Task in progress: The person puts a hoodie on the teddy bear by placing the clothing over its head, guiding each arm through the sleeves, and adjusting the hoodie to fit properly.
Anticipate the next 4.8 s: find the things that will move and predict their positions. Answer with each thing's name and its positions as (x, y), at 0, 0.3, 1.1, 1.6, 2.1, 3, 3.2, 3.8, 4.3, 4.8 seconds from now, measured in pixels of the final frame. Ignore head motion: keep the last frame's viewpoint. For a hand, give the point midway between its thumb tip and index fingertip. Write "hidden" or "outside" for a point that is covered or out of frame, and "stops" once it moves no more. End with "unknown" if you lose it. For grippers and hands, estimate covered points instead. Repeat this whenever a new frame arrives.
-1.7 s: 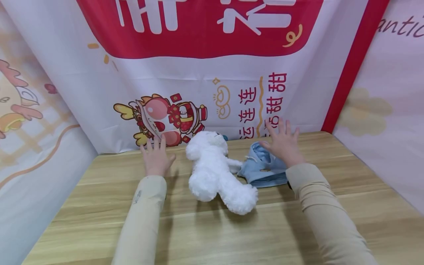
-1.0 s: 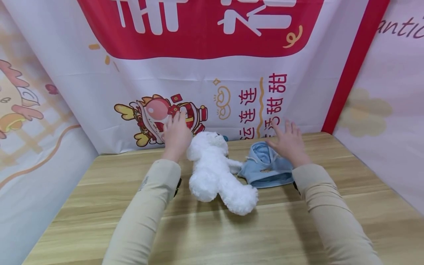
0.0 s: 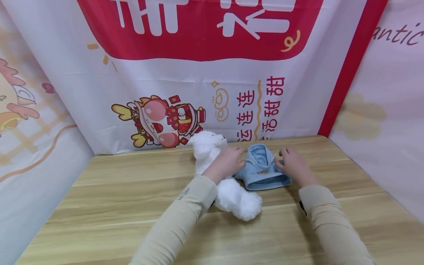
small light blue hoodie: (262, 169) (263, 170) (264, 169) (264, 169) (264, 171) (263, 173) (264, 172) (262, 168) (258, 158) (250, 147)
left hand: (243, 155) (246, 161) (247, 166) (243, 168) (242, 170) (243, 171) (243, 169) (243, 155) (240, 149) (230, 140)
right hand: (274, 158) (274, 161) (271, 163) (271, 164) (271, 165) (269, 167) (269, 164) (268, 156) (268, 147) (261, 135)

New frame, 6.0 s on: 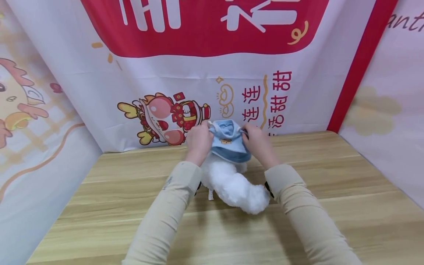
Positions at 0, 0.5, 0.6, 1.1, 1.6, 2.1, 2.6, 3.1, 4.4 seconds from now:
small light blue hoodie: (228, 142) (217, 145) (216, 146) (218, 146) (219, 147) (221, 146) (225, 146) (226, 147) (224, 150)
left hand: (206, 130) (197, 139) (198, 141) (199, 142) (200, 143) (201, 143) (206, 145) stops
right hand: (238, 132) (226, 143) (225, 145) (229, 144) (230, 146) (233, 142) (237, 143) (240, 142) (235, 151)

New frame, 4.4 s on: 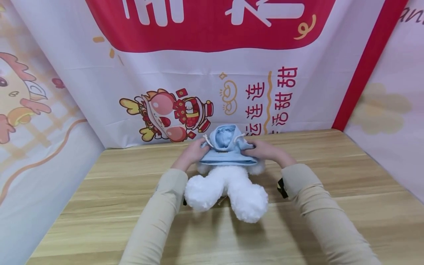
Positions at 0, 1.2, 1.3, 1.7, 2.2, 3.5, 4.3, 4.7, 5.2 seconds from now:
white plush teddy bear: (228, 177) (236, 172) (236, 172) (236, 172) (236, 172) (234, 169) (233, 175) (229, 183) (228, 187)
small light blue hoodie: (227, 148) (234, 130) (233, 133) (236, 132) (236, 133) (233, 129) (229, 132) (228, 137) (228, 141)
left hand: (208, 143) (216, 130) (215, 129) (217, 128) (219, 132) (217, 135) (214, 138) (213, 142) (213, 146)
right hand: (238, 149) (246, 125) (247, 124) (253, 131) (247, 130) (244, 131) (241, 135) (240, 142) (244, 149)

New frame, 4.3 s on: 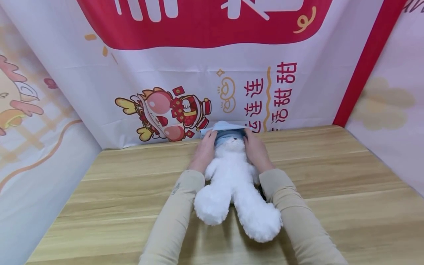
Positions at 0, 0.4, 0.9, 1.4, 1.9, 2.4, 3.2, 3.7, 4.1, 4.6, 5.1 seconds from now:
white plush teddy bear: (232, 174) (228, 182) (228, 187) (227, 188) (229, 190) (228, 188) (224, 182) (223, 177) stops
small light blue hoodie: (228, 131) (227, 135) (227, 139) (227, 142) (228, 142) (226, 143) (227, 141) (226, 138) stops
left hand: (212, 137) (211, 141) (211, 145) (212, 148) (217, 149) (219, 154) (218, 154) (216, 149) stops
right hand: (240, 133) (239, 140) (243, 148) (243, 147) (246, 151) (241, 151) (238, 155) (236, 150) (234, 152) (235, 150) (236, 153)

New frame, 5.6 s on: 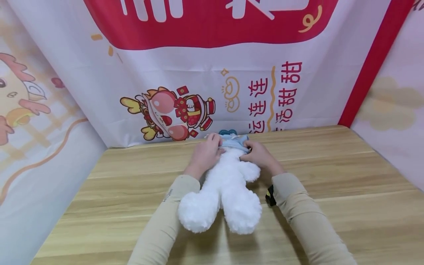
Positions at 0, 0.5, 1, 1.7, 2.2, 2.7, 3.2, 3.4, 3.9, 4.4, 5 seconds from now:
white plush teddy bear: (227, 177) (232, 171) (233, 174) (232, 176) (231, 174) (233, 174) (234, 178) stops
left hand: (219, 146) (222, 146) (218, 149) (219, 148) (220, 147) (219, 149) (221, 151) (224, 152) (223, 151) (217, 160) (225, 138)
right hand: (241, 154) (239, 148) (240, 149) (239, 154) (243, 153) (234, 138) (237, 140) (238, 142) (238, 145) (236, 141) (236, 139)

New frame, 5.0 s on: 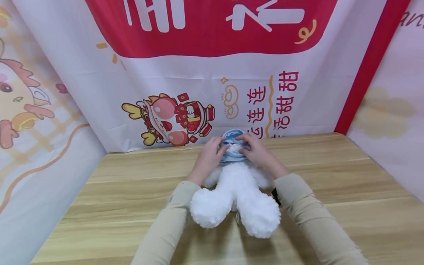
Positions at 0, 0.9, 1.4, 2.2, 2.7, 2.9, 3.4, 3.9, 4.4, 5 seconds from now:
white plush teddy bear: (236, 181) (236, 181) (236, 182) (236, 182) (234, 183) (235, 181) (233, 181) (233, 181) (239, 179) (250, 181)
left hand: (224, 143) (228, 149) (226, 147) (225, 146) (225, 146) (226, 146) (226, 147) (227, 149) (233, 156) (235, 153)
right hand: (235, 144) (249, 154) (245, 153) (247, 158) (249, 163) (248, 159) (246, 168) (244, 172) (247, 162) (254, 154)

